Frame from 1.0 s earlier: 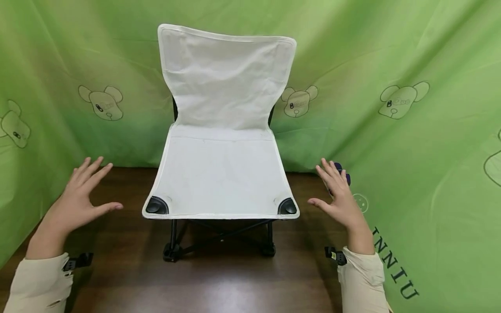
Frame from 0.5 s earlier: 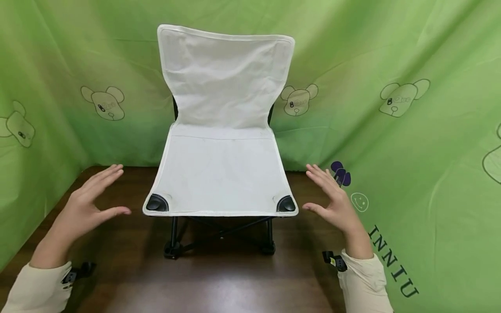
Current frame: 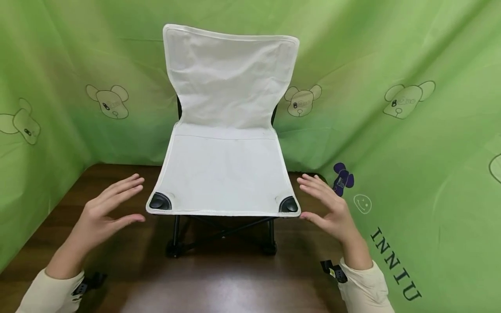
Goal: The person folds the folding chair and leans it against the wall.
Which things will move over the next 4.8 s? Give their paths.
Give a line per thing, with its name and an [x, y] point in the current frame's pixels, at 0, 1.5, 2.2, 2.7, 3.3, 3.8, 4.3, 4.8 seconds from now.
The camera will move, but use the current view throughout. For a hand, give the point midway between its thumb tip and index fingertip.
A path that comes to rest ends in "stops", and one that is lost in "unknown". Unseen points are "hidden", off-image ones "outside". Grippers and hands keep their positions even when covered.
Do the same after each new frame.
left hand: [155, 205] [175, 210] [180, 205] [182, 199] [175, 199] [175, 200] [177, 199] [180, 195]
right hand: [313, 202] [296, 214] [296, 210] [291, 205] stops

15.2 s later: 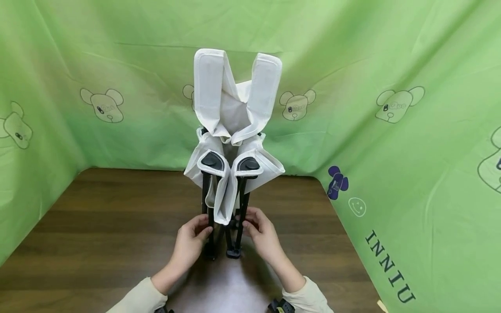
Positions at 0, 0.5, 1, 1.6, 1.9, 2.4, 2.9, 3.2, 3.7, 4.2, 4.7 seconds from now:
white folding chair: [230, 154] [231, 154] [231, 151] [230, 147] [229, 146] [229, 145] [228, 145] [229, 145] [227, 144] [227, 141] [225, 139]
left hand: [225, 222] [227, 224] [229, 223] [229, 217] [229, 216] [230, 214] [230, 213] [230, 212] [231, 210] [229, 204] [229, 201]
right hand: [256, 216] [252, 217] [252, 216] [251, 212] [251, 211] [251, 209] [251, 208] [251, 207] [251, 205] [250, 200] [249, 197]

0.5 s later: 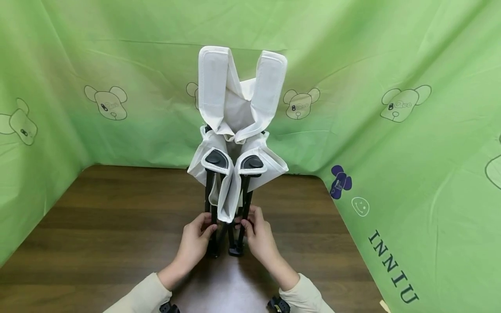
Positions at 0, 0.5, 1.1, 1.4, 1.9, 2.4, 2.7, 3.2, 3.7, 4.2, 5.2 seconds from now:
white folding chair: [234, 152] [234, 150] [233, 145] [233, 145] [232, 144] [232, 144] [232, 144] [230, 143] [230, 139] [228, 138] [224, 129]
left hand: [230, 222] [231, 221] [231, 216] [232, 215] [232, 212] [232, 211] [233, 210] [233, 208] [232, 202] [232, 199] [230, 190]
right hand: [255, 215] [255, 214] [253, 210] [253, 210] [254, 208] [253, 207] [254, 206] [254, 204] [252, 198] [252, 196] [250, 186]

